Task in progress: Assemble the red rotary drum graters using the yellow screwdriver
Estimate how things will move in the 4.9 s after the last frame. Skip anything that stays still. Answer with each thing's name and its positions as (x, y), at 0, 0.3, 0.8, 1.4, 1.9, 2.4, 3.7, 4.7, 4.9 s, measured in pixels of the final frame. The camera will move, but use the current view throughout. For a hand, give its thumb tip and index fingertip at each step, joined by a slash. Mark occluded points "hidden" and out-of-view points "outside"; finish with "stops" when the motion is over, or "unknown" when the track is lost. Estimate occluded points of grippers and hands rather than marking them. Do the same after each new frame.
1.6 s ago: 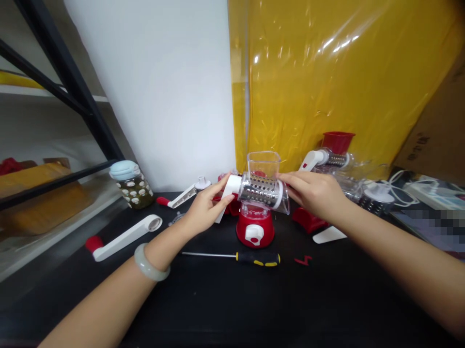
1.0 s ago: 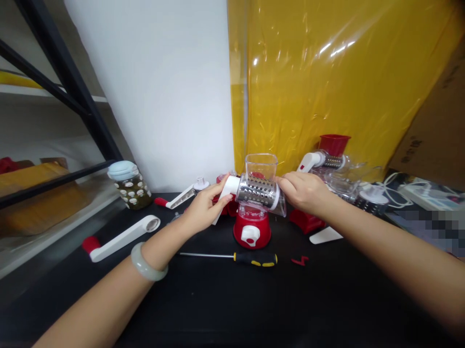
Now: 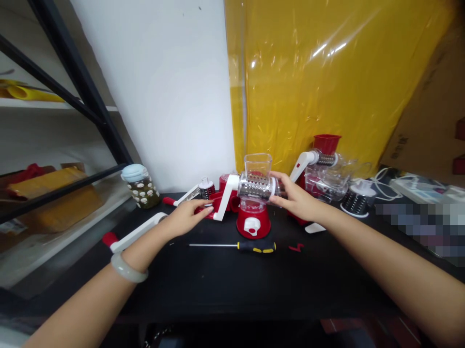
left hand: (214, 210)/(214, 204) (211, 210)/(202, 226) (205, 204)/(197, 206) (201, 151)/(199, 149) (205, 224)/(220, 208) (199, 228)/(203, 217) (206, 172)/(221, 150) (215, 218)/(212, 192) (227, 200)/(224, 175)
right hand: (269, 198)/(267, 173) (271, 191)/(264, 170) (269, 188)/(259, 167) (268, 186)/(258, 167) (268, 186)/(259, 168) (269, 185)/(260, 168) (266, 185)/(258, 171) (267, 186)/(260, 172) (266, 189)/(266, 180)

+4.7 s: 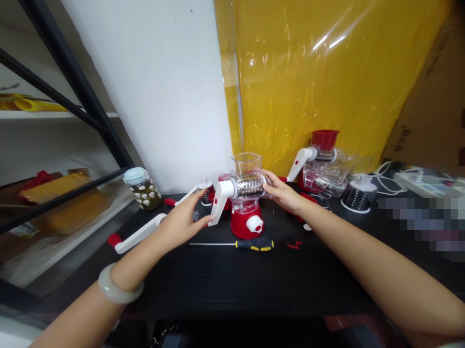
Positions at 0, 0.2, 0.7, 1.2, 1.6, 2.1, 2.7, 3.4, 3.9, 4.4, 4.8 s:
red plastic food pusher: (304, 200) (304, 200) (304, 200) (304, 200) (304, 200) (304, 200) (304, 200) (291, 204) (290, 143) (225, 131) (236, 141)
left hand: (212, 217)/(208, 192) (221, 200)/(218, 176) (216, 193)/(219, 177) (221, 193)/(224, 175) (221, 193)/(223, 174) (215, 202)/(213, 179) (221, 208)/(218, 187) (222, 208)/(219, 188) (206, 190)/(203, 172) (241, 149)/(250, 120) (251, 158)/(240, 127)
right hand: (261, 184)/(256, 171) (261, 188)/(261, 179) (264, 182)/(259, 194) (259, 185)/(260, 193) (258, 184)/(259, 191) (274, 168)/(272, 180) (279, 184)/(283, 185) (291, 212)/(286, 196) (289, 160)/(290, 139) (246, 147)/(226, 129) (262, 133)/(243, 124)

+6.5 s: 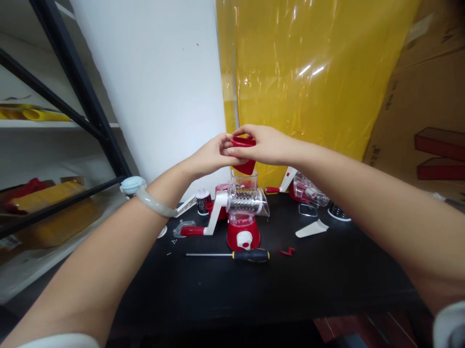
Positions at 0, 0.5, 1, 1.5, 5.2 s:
red rotary drum grater with white crank: (243, 212) (243, 212) (243, 212) (243, 213) (272, 175)
red plastic food pusher: (244, 155) (241, 158) (244, 180) (277, 156) (277, 156)
left hand: (244, 163)/(241, 146) (242, 164)/(239, 147) (238, 187)/(242, 160) (219, 211)/(226, 179) unknown
right hand: (228, 153)/(232, 139) (234, 158)/(233, 143) (245, 183)/(233, 167) (238, 172)/(228, 154) (277, 200)/(276, 193)

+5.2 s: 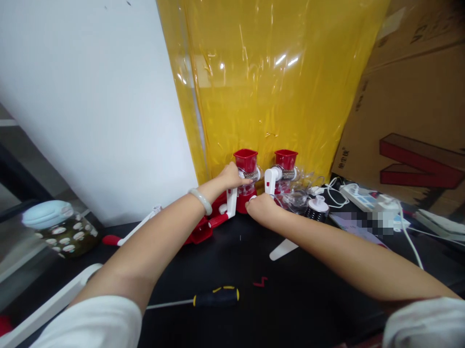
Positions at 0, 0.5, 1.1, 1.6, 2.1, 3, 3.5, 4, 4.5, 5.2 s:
red rotary drum grater with white crank: (246, 187) (255, 188) (249, 190) stops

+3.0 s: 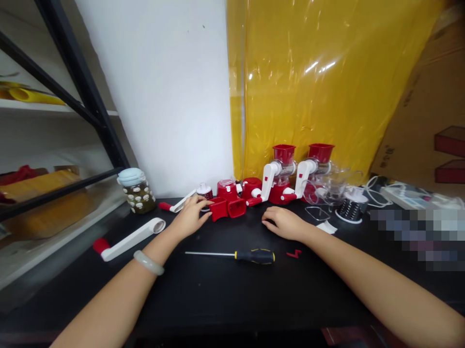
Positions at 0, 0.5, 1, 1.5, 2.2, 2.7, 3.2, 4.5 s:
left hand: (210, 213)/(213, 205) (212, 213)/(213, 206) (211, 210)/(210, 201) (209, 208)/(209, 202) (210, 208)/(209, 203) (208, 208)/(208, 203) (208, 208)/(208, 203) (194, 196)/(192, 193)
right hand: (265, 223)/(264, 225) (264, 225)/(259, 224) (268, 211)/(268, 210) (264, 220)/(264, 220) (261, 213)/(258, 212) (217, 183)/(219, 176) unknown

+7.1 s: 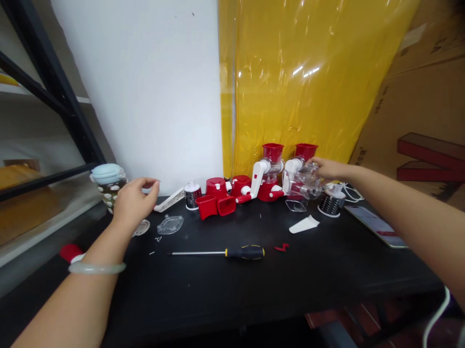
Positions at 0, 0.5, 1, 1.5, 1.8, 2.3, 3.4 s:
yellow and black screwdriver: (236, 252) (239, 249) (179, 179) (190, 196) (202, 214) (201, 225) (203, 227)
clear plastic grater housing: hidden (302, 180) (272, 186) (234, 207) (232, 212) stops
small clear plastic cover: hidden hidden hidden (241, 185) (239, 189) (244, 187) (276, 164)
left hand: (162, 185)/(161, 184) (233, 253)/(233, 247) (180, 188)/(179, 188) (192, 198)/(190, 204) (203, 218)/(197, 221) (202, 229)/(196, 229) (202, 230)/(196, 231)

